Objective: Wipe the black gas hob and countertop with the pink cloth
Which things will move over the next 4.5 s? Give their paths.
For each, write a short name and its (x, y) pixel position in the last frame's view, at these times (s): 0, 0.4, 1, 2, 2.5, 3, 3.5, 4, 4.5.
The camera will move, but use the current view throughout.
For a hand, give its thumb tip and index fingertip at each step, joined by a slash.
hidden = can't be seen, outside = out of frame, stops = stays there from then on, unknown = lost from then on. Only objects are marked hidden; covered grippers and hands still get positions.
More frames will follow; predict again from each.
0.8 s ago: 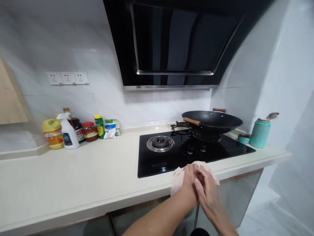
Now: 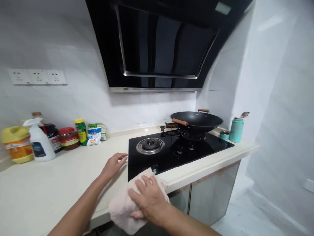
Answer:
pink cloth: (135, 202) (183, 176) (207, 149) (195, 157) (207, 150) (188, 147) (170, 143) (159, 158) (153, 158)
left hand: (127, 157)/(127, 157) (128, 164)/(129, 164) (130, 164)/(130, 164) (128, 166)/(130, 164) (128, 165)/(131, 164) (128, 164)/(131, 164) (128, 165)/(131, 164) (127, 166)/(131, 164) (124, 163)/(128, 163)
right hand: (128, 222)/(130, 191) (184, 178)/(183, 166) (206, 146)/(205, 145) (188, 151)/(186, 151) (200, 145)/(200, 142) unknown

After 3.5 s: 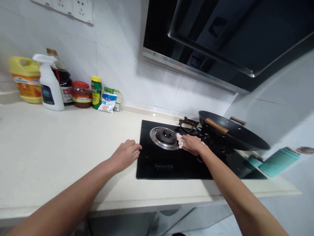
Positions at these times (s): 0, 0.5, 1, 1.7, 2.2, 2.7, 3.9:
pink cloth: (189, 143) (176, 157) (173, 157) (183, 152) (181, 133) (153, 125) (183, 148)
left hand: (138, 151)/(141, 151) (137, 151)/(141, 150) (135, 148)/(138, 149) (136, 152)/(139, 153) (136, 150)/(141, 149) (130, 143)/(135, 142) (127, 145)/(131, 145)
right hand: (183, 144)/(181, 139) (163, 159)/(165, 152) (173, 141)/(168, 142) (177, 149)/(178, 146) (174, 129)/(175, 129) (142, 127)/(143, 122) (177, 143)/(179, 139)

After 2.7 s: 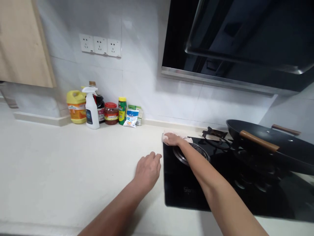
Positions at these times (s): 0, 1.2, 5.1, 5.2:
pink cloth: (176, 138) (215, 166) hidden (197, 184)
left hand: (156, 160)/(160, 158) (153, 161)/(157, 162) (158, 167)/(163, 167) (158, 166)/(163, 167)
right hand: (164, 140)/(164, 135) (206, 159)/(207, 154) unknown

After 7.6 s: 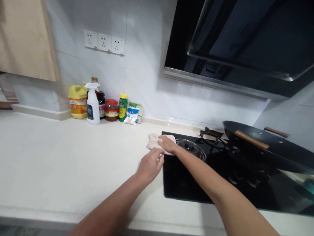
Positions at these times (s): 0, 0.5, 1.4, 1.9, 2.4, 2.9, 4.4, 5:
pink cloth: (161, 143) (174, 135) (222, 157) (213, 156) (208, 167) (161, 190) (255, 171) (231, 169)
left hand: (161, 156)/(165, 154) (160, 160)/(164, 160) (160, 159)/(163, 159) (161, 157)/(164, 158) (159, 157)/(162, 157) (151, 152)/(153, 152) (159, 157)/(159, 158) (159, 157)/(160, 158)
right hand: (159, 142)/(157, 139) (173, 131)/(174, 129) (219, 155)/(221, 153) (207, 153)/(212, 151) (197, 173)/(203, 159) (150, 213)/(151, 185) (242, 164)/(245, 165) unknown

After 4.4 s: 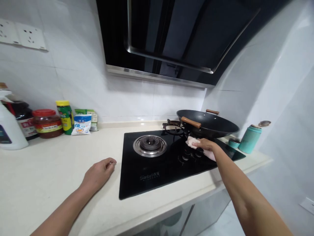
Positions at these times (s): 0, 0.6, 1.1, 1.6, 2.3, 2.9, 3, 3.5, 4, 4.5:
pink cloth: (200, 147) (183, 151) (165, 156) (140, 186) (159, 174) (120, 193) (129, 192) (209, 181) (229, 163) (218, 166)
left hand: (114, 165)/(116, 165) (114, 164)/(116, 165) (113, 167)/(117, 168) (109, 168)/(113, 168) (110, 170)/(115, 168) (106, 163)/(109, 163) (106, 163)/(109, 164) (109, 162)/(109, 162) (112, 164)/(112, 165) (116, 164)/(115, 164)

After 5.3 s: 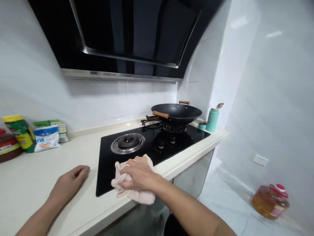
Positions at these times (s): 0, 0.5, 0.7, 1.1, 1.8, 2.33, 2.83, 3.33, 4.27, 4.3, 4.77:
pink cloth: (133, 179) (196, 149) (209, 144) (203, 149) (135, 196) (139, 165) (147, 146) (142, 134) (104, 149) (102, 150) (118, 164)
left hand: (88, 169)/(89, 170) (91, 170)/(91, 171) (91, 170)/(91, 171) (95, 170)/(97, 171) (92, 174)/(96, 174) (91, 175)/(95, 177) (97, 173)/(95, 178) (101, 177)/(101, 180) (97, 175)/(95, 182) (96, 174)/(94, 181) (88, 170)/(90, 177)
right hand: (122, 187)/(123, 175) (189, 146)/(190, 142) (202, 139)/(204, 137) (196, 144)/(199, 143) (119, 196)/(127, 187) (127, 160)/(132, 157) (141, 141)/(142, 135) (133, 132)/(137, 130) unknown

